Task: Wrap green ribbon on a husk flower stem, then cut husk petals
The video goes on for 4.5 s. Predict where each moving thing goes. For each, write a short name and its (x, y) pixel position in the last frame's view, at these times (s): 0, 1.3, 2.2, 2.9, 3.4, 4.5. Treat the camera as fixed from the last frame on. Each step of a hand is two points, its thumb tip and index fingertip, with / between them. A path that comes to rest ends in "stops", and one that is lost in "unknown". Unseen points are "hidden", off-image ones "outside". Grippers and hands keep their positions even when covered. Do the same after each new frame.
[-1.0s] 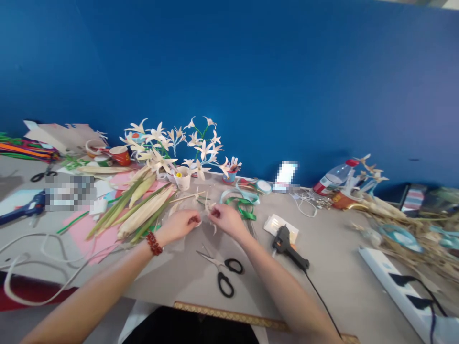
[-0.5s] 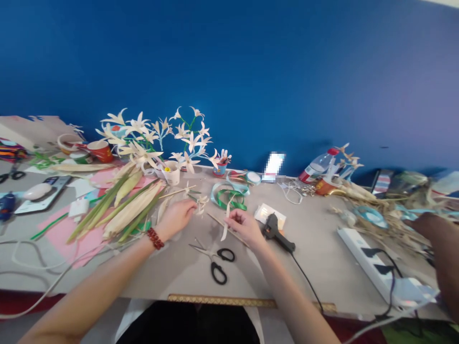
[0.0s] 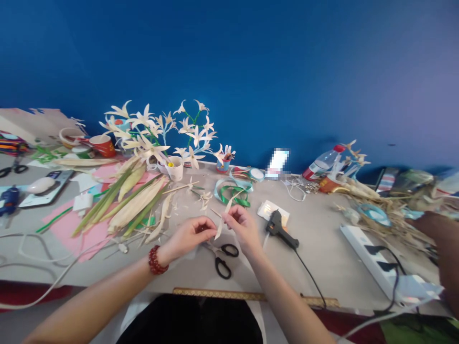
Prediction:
black-handled scissors: (220, 256) (220, 256) (228, 250) (216, 243) (215, 241) (210, 240)
pale corn husk strip: (226, 212) (227, 222) (197, 202) (200, 206) stops
left hand: (217, 231)/(216, 235) (215, 238)/(217, 240) (201, 209)/(199, 211) (205, 213)/(203, 214) (204, 213)/(202, 216) (204, 213)/(203, 211)
right hand: (224, 213)/(228, 219) (225, 227)/(223, 225) (233, 256)/(235, 255) (212, 250)/(215, 249) (209, 245)/(216, 250) (208, 240)/(210, 248)

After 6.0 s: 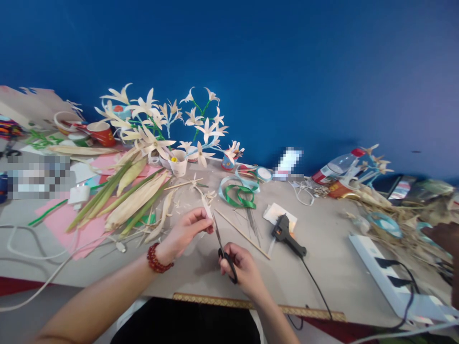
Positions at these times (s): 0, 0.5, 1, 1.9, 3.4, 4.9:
black-handled scissors: (222, 252) (225, 254) (226, 253) (226, 253) (234, 254) (228, 230)
left hand: (212, 220)/(212, 223) (213, 222)/(213, 224) (213, 222)/(213, 224) (215, 225)/(211, 230) (216, 230)/(212, 235) (212, 221)/(212, 225)
right hand: (219, 258)/(227, 263) (221, 260)/(230, 265) (223, 261)/(231, 266) (221, 262)/(232, 264) (230, 265)/(245, 265) (219, 234)/(225, 234)

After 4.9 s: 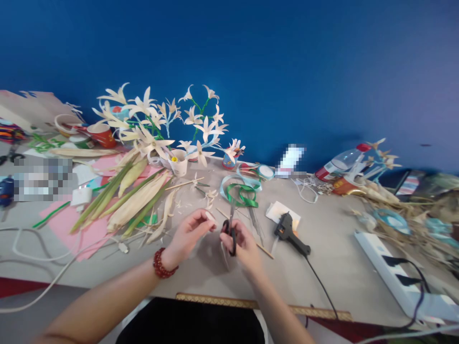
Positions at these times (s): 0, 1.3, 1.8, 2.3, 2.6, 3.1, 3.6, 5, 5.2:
black-handled scissors: (230, 229) (224, 243) (227, 244) (228, 244) (228, 243) (232, 240) (232, 248) (228, 259) (228, 259)
pale corn husk strip: (210, 217) (208, 215) (212, 221) (213, 226) (213, 225) (212, 226) (214, 224) (217, 220) (219, 219)
thin wooden stick: (257, 245) (257, 245) (257, 245) (257, 245) (257, 245) (257, 245) (257, 245) (225, 221) (233, 221)
left hand: (214, 221)/(213, 225) (211, 220)/(209, 223) (214, 225)/(212, 229) (215, 229)/(213, 235) (215, 229)/(212, 234) (214, 229)/(213, 236) (217, 227)/(214, 230) (217, 220)/(216, 220) (216, 219)/(215, 220)
right hand: (221, 234)/(227, 234) (220, 253)/(230, 253) (224, 257)/(233, 255) (226, 258)/(239, 254) (225, 256)/(235, 255) (228, 253)/(243, 251) (239, 258)/(243, 250) (219, 217)/(220, 221) (225, 212)/(227, 220)

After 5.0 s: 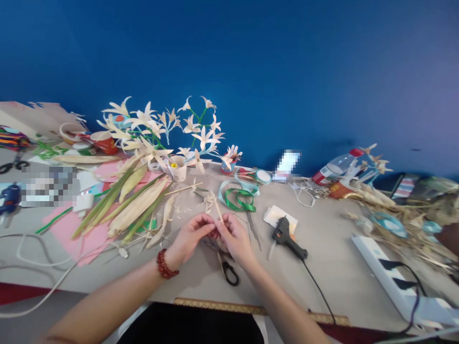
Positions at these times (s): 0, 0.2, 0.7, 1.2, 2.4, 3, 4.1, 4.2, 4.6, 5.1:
pale corn husk strip: (215, 225) (217, 224) (216, 220) (215, 228) (218, 227) (214, 234) (216, 228) (217, 228) stops
thin wooden stick: (223, 226) (230, 226) (219, 225) (218, 229) (218, 228) (233, 224) (217, 226) (217, 226) (217, 228) (227, 226)
left hand: (215, 225)/(214, 224) (214, 224)/(213, 225) (212, 223)/(212, 225) (213, 228)/(212, 230) (212, 227)/(212, 230) (214, 232)/(212, 236) (210, 230)/(214, 230) stops
right hand: (217, 221)/(218, 226) (223, 217)/(225, 225) (218, 221)/(218, 232) (217, 225)/(221, 243) (218, 226)/(221, 244) (224, 228)/(223, 230) (216, 230)/(222, 245) (217, 228)/(223, 245) (216, 230)/(224, 249) (230, 226)/(237, 248)

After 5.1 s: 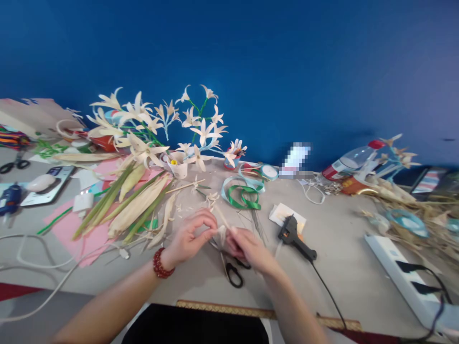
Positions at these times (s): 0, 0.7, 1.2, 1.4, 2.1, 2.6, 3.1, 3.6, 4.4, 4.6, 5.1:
thin wooden stick: (230, 230) (226, 231) (258, 251) (234, 229) (254, 226) (236, 227) (236, 229) (231, 228) (256, 232) (225, 236) (258, 235)
left hand: (215, 229)/(216, 232) (214, 229)/(215, 232) (216, 231)/(216, 235) (216, 230)/(215, 233) (217, 232)/(217, 235) (213, 227)/(217, 222) (217, 233)/(218, 235) (216, 230)/(217, 234) (214, 230)/(214, 233) (215, 232)/(216, 233) (216, 234)/(216, 237)
right hand: (234, 228)/(241, 250) (230, 230)/(237, 250) (249, 225)/(254, 253) (234, 227)/(236, 240) (248, 219)/(246, 235) (223, 234)/(226, 236) (220, 231)/(225, 231) (228, 224)/(226, 239) (245, 218)/(251, 245) (223, 233)/(234, 250) (249, 220)/(254, 251)

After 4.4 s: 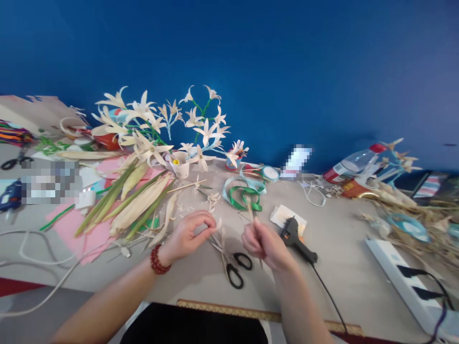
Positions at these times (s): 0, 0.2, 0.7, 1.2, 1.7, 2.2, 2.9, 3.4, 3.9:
pale corn husk strip: (218, 226) (221, 229) (219, 230) (216, 227) (220, 231) (218, 227) (218, 231) (219, 242) (229, 244)
thin wooden stick: (255, 232) (225, 236) (257, 235) (243, 226) (246, 220) stops
left hand: (214, 230)/(214, 233) (215, 232)/(216, 233) (216, 234)/(216, 237) (214, 231)/(213, 234) (217, 236)/(217, 239) (215, 230)/(214, 232) (213, 227)/(217, 225) (217, 241)/(216, 245) (212, 237)/(213, 243)
right hand: (245, 219)/(250, 246) (222, 233)/(233, 251) (248, 221)/(253, 251) (241, 226)/(243, 232) (221, 235)/(224, 238) (218, 236)/(220, 236) (224, 234)/(226, 239) (219, 242)/(224, 245) (230, 244)/(232, 243)

